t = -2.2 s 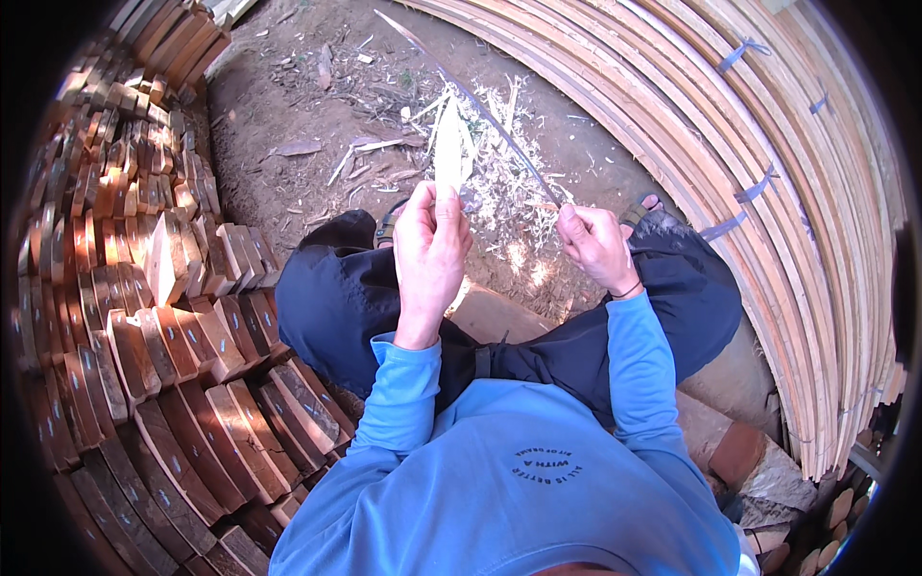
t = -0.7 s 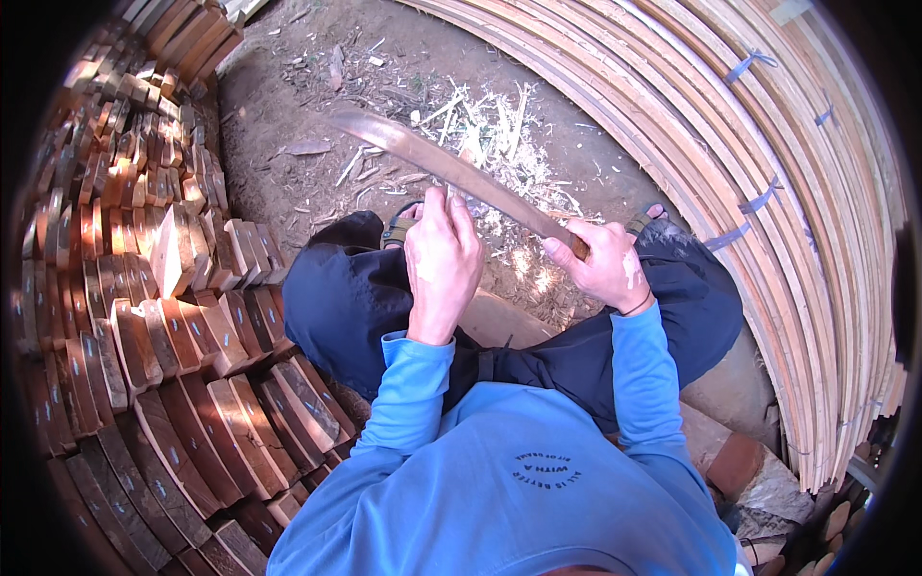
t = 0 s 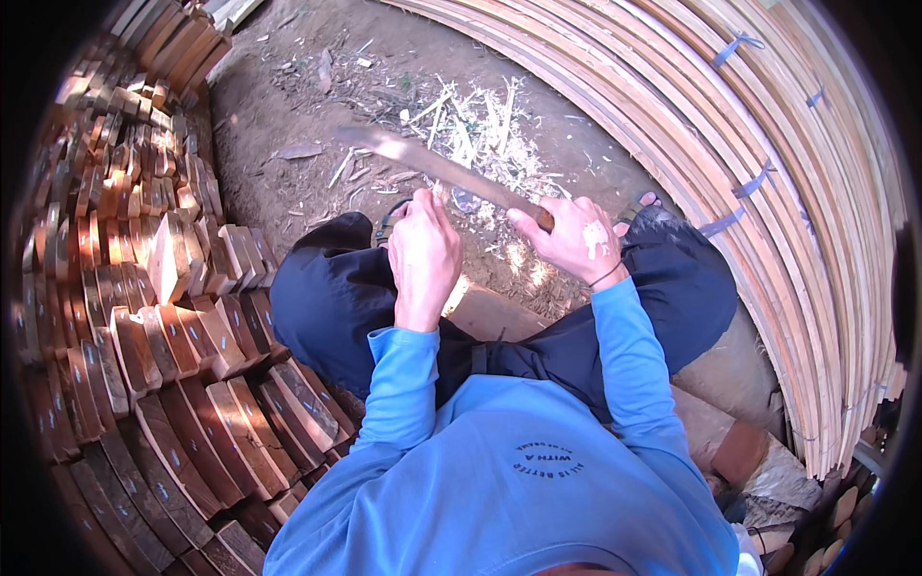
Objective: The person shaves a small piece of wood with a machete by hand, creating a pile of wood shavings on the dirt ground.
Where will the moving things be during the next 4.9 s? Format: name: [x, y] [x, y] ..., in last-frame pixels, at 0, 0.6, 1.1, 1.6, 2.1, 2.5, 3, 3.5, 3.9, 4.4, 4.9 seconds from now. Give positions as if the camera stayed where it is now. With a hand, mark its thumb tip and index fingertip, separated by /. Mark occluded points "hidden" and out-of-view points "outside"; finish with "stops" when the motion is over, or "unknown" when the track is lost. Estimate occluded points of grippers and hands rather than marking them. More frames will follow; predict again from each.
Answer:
long machete with a wooden handle: [461, 176] [507, 99] [433, 150] [423, 159] [496, 83] [443, 163] [498, 83] [442, 158] [497, 96] [471, 110] [427, 156]
small pale pointed piece of wood: [439, 187] [456, 167] [458, 190] [459, 194] [438, 175] [450, 191] [467, 189] [442, 187] [456, 178] [469, 191] [448, 190]
left hand: [438, 203]/[437, 210] [447, 190]/[459, 200] [453, 187]/[477, 218] [445, 191]/[467, 228] [437, 193]/[454, 228] [440, 189]/[457, 225] [458, 205]/[470, 239] [429, 186]/[448, 221] [446, 192]/[461, 230] [452, 203]/[463, 241] [439, 193]/[455, 225]
right hand: [519, 209]/[549, 217] [562, 193]/[568, 219] [523, 231]/[545, 238] [523, 229]/[545, 231] [541, 170]/[552, 205] [533, 237]/[548, 246] [539, 167]/[550, 203] [536, 237]/[550, 250] [544, 184]/[556, 220] [542, 201]/[555, 220] [533, 238]/[546, 248]

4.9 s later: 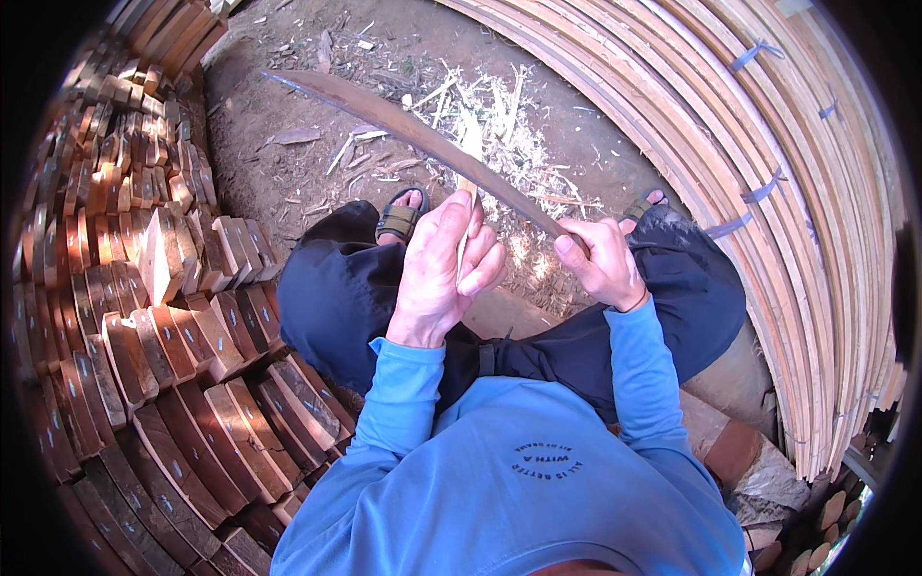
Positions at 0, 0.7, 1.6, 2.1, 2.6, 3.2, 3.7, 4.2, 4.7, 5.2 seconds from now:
long machete with a wooden handle: [439, 148] [431, 157] [449, 115] [435, 138] [513, 81] [437, 148] [414, 124] [509, 91] [477, 106] [487, 92]
small pale pointed piece of wood: [467, 190] [472, 199] [474, 195] [462, 191] [461, 179] [451, 184] [452, 189] [473, 174] [490, 199] [502, 192]
left hand: [457, 192]/[473, 228] [456, 191]/[474, 227] [463, 207]/[475, 242] [443, 196]/[458, 235] [448, 194]/[459, 234] [453, 192]/[471, 228] [454, 205]/[466, 245] [474, 195]/[495, 222] [475, 214]/[477, 254] [486, 207]/[501, 236]
right hand: [551, 241]/[560, 249] [544, 244]/[557, 252] [532, 199]/[540, 213] [540, 233]/[549, 241] [549, 161]/[552, 205] [547, 241]/[554, 249] [518, 200]/[526, 211] [563, 196]/[569, 230] [564, 196]/[582, 213] [573, 205]/[580, 231]

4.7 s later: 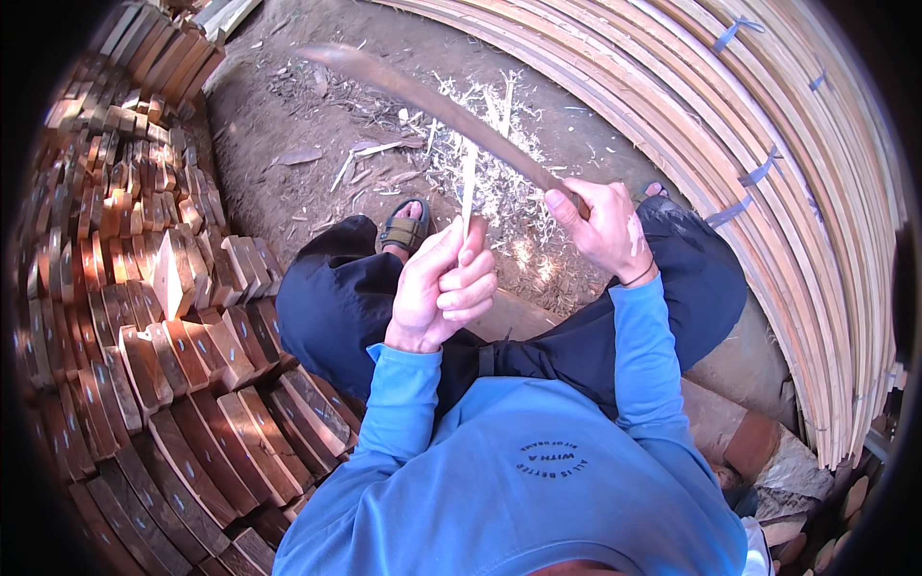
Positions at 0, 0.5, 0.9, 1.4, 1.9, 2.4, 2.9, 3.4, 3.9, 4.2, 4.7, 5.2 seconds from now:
long machete with a wooden handle: [454, 115] [463, 101] [483, 101] [495, 101] [443, 182] [470, 156] [460, 185] [465, 159] [465, 163] [455, 190] [479, 144] [493, 131]
small pale pointed piece of wood: [467, 202] [480, 194] [461, 187] [444, 183] [440, 202] [466, 189] [447, 199] [456, 188] [462, 194] [456, 208] [477, 195] [458, 184]
left hand: [454, 218]/[458, 255] [466, 211]/[482, 236] [441, 196]/[474, 228] [445, 196]/[479, 219] [445, 199]/[448, 209] [459, 208]/[455, 223] [450, 203]/[445, 221] [456, 205]/[450, 225] [460, 212]/[452, 230] [463, 212]/[454, 227] [472, 217]/[464, 234] [457, 199]/[455, 216]
right hand: [544, 193]/[568, 209] [555, 201]/[568, 228] [559, 200]/[563, 234] [565, 200]/[570, 236] [527, 235]/[569, 236] [526, 198]/[566, 205] [523, 231]/[563, 238] [520, 210]/[556, 226] [519, 212]/[551, 228] [510, 229]/[551, 241] [522, 197]/[554, 216] [533, 196]/[557, 218]

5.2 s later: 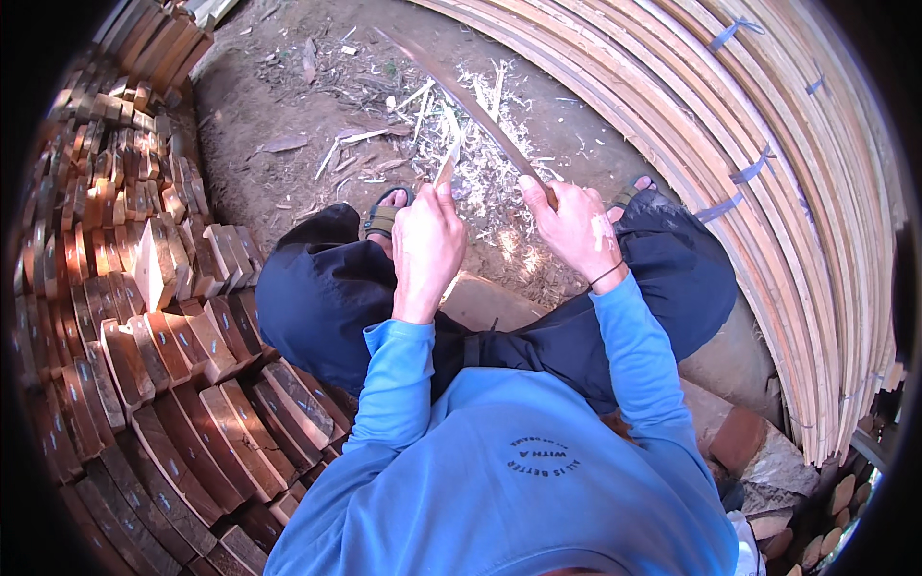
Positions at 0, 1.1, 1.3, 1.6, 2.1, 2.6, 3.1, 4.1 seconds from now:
long machete with a wooden handle: [483, 118] [460, 134] [453, 180] [461, 141] [455, 177] [496, 116] [454, 174] [446, 165]
small pale pointed piece of wood: [445, 171] [454, 179] [448, 193] [465, 186] [450, 193] [459, 172] [449, 191] [452, 190]
left hand: [444, 187]/[441, 204] [452, 200]/[442, 213] [453, 199]/[442, 214] [460, 202]/[448, 219] [454, 197]/[444, 214] [455, 192]/[448, 210] [452, 199]/[443, 216] [454, 200]/[442, 215]
right hand: [522, 185]/[546, 209] [505, 184]/[539, 210] [503, 214]/[541, 234] [504, 183]/[538, 204] [510, 215]/[546, 228] [533, 166]/[558, 195] [505, 216]/[547, 233] [496, 202]/[535, 221]

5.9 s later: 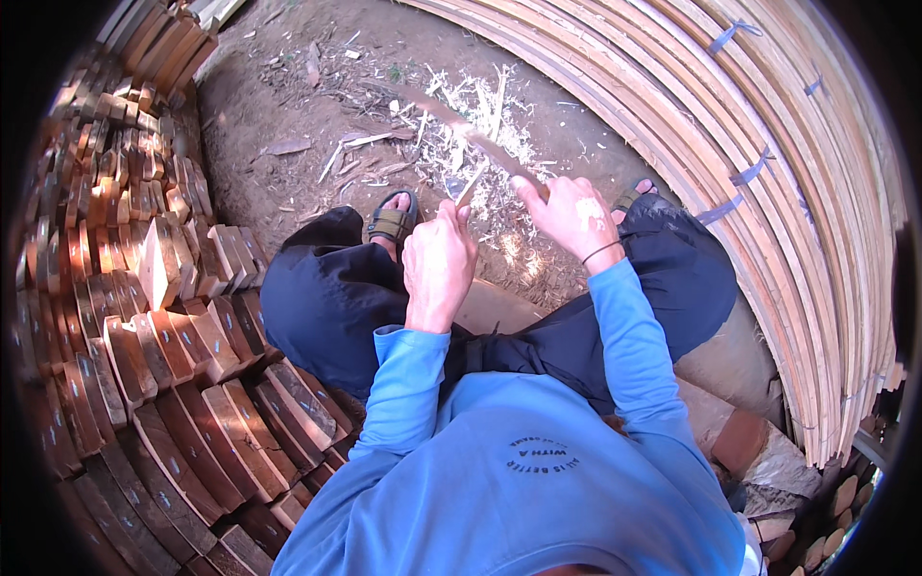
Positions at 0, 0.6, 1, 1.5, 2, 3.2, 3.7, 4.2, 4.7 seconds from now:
long machete with a wooden handle: [478, 140] [445, 184] [491, 137] [445, 171] [492, 121] [445, 175] [475, 128] [474, 125] [443, 153]
small pale pointed piece of wood: [467, 190] [448, 202] [463, 181] [445, 188] [447, 179] [447, 165] [447, 173] [471, 185] [452, 188]
left hand: [460, 209]/[452, 226] [453, 204]/[443, 217] [458, 203]/[446, 220] [451, 195]/[441, 212] [447, 200]/[439, 216] [441, 189]/[449, 201] [455, 189]/[466, 204] [464, 203]/[474, 221] [443, 196]/[453, 216]
right hand: [520, 187]/[555, 205] [508, 228]/[550, 244] [528, 186]/[556, 211] [499, 216]/[536, 232] [525, 172]/[548, 198] [535, 228]/[542, 221] [524, 190]/[537, 190] [521, 186]/[533, 194] [517, 213]/[533, 221]

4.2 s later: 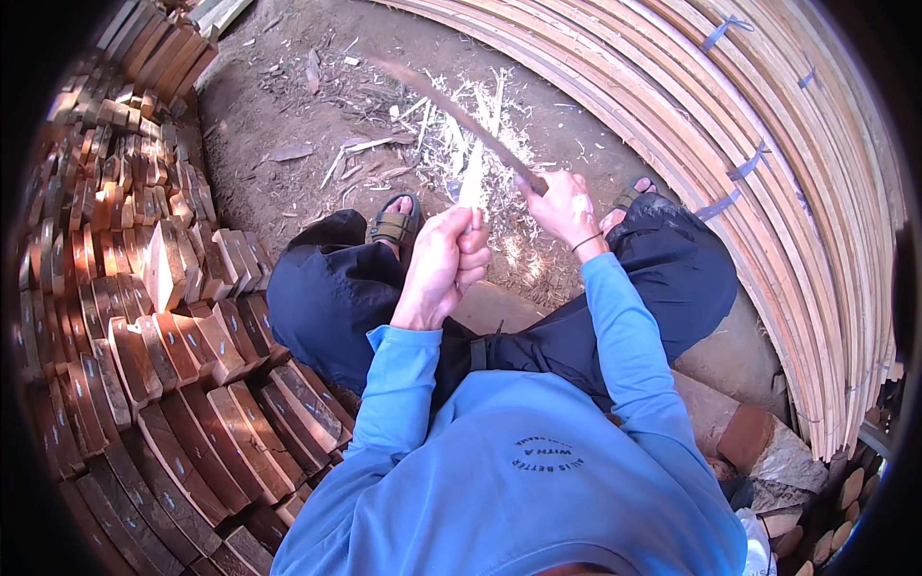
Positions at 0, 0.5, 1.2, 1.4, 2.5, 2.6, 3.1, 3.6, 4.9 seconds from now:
long machete with a wooden handle: [473, 127] [443, 155] [431, 159] [429, 158] [470, 126] [506, 99] [440, 165] [478, 105] [432, 163]
small pale pointed piece of wood: [471, 184] [453, 187] [448, 187] [442, 185] [462, 188] [461, 186] [451, 179] [450, 173] [447, 183]
left hand: [465, 202]/[475, 220] [444, 196]/[455, 215] [441, 188]/[450, 213] [440, 192]/[451, 214] [454, 204]/[461, 231] [453, 203]/[460, 227] [451, 187]/[461, 212] [459, 196]/[469, 216] [456, 193]/[457, 217]
right hand: [521, 185]/[532, 193] [517, 212]/[533, 220] [512, 218]/[522, 222] [507, 206]/[522, 214] [521, 190]/[526, 195] [528, 177]/[538, 187] [520, 219]/[528, 221] [515, 188]/[529, 199] [504, 224]/[515, 228]

